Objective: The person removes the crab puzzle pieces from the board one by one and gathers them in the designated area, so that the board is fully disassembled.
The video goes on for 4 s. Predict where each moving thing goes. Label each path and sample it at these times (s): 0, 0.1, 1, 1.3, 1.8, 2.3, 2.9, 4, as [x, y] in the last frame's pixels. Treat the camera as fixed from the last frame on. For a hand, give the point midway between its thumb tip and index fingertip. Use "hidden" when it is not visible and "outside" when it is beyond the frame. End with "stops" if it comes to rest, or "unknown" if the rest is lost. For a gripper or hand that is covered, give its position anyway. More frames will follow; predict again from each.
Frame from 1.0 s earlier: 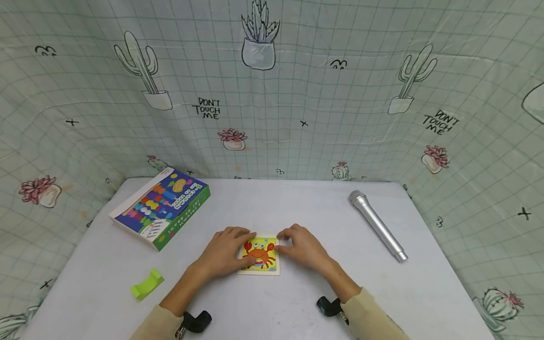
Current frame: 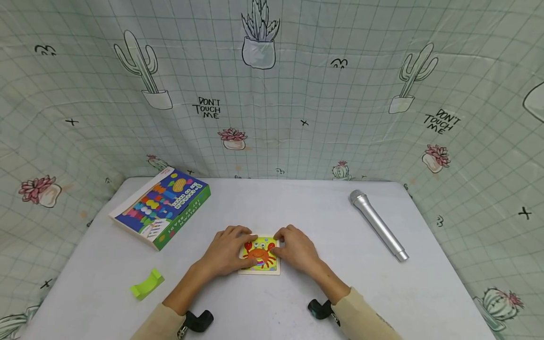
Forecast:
yellow puzzle piece with red crab claw: [270, 246] [270, 246] [270, 246] [270, 246] [270, 246] [271, 245] [270, 245] [313, 228]
right hand: [275, 243] [275, 243] [276, 243] [275, 243] [275, 242] [275, 239] [276, 239] [318, 223]

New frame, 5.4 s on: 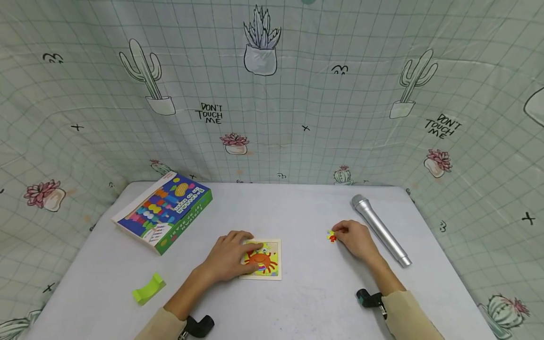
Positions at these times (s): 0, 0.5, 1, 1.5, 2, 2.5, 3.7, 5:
yellow puzzle piece with crab eyes: [264, 247] [264, 247] [264, 247] [264, 247] [264, 247] [264, 247] [262, 247] [316, 237]
right hand: [336, 232] [335, 231] [333, 229] [294, 238] [273, 248] [273, 247] [272, 246] [324, 235]

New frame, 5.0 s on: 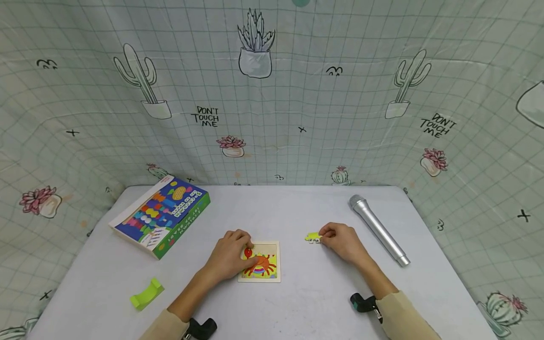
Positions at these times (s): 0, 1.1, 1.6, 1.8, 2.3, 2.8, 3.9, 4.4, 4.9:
right hand: [322, 235] [325, 235] [326, 234] [326, 234] [326, 234] [293, 238] [259, 254] [260, 253] [258, 246]

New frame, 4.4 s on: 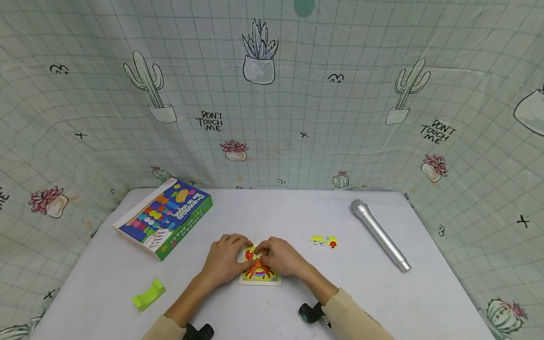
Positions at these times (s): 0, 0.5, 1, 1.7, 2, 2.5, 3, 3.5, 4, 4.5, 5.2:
yellow puzzle piece with red crab claw: [249, 254] [249, 254] [249, 252] [253, 250] [269, 246] [298, 240] [304, 240] stops
right hand: [261, 256] [260, 249] [258, 247] [262, 245] [275, 240] [301, 235] [307, 233] [309, 234] [308, 235] [308, 235] [285, 253]

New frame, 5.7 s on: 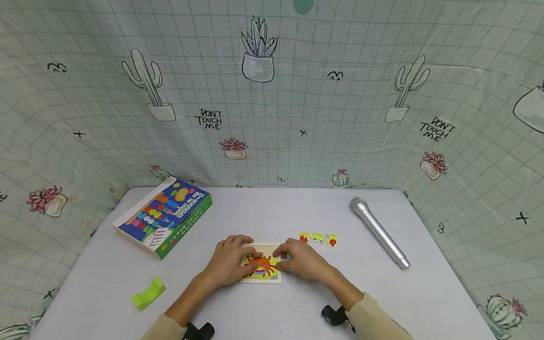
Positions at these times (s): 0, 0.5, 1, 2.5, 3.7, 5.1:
yellow puzzle piece with orange crab legs: [272, 263] [272, 263] [272, 263] [270, 262] [329, 254] [332, 253]
right hand: [277, 260] [276, 262] [276, 263] [275, 258] [332, 248] [335, 247]

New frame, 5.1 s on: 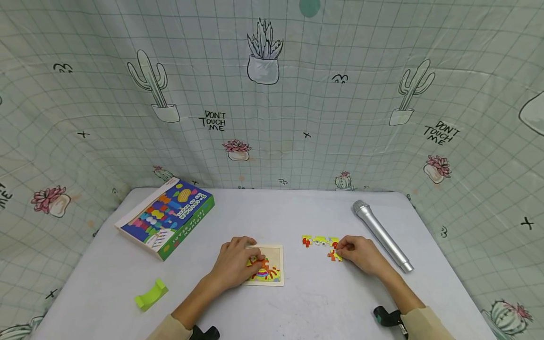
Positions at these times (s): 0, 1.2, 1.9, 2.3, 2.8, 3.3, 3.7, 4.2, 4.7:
right hand: [338, 250] [321, 249] [275, 261] [269, 261] stops

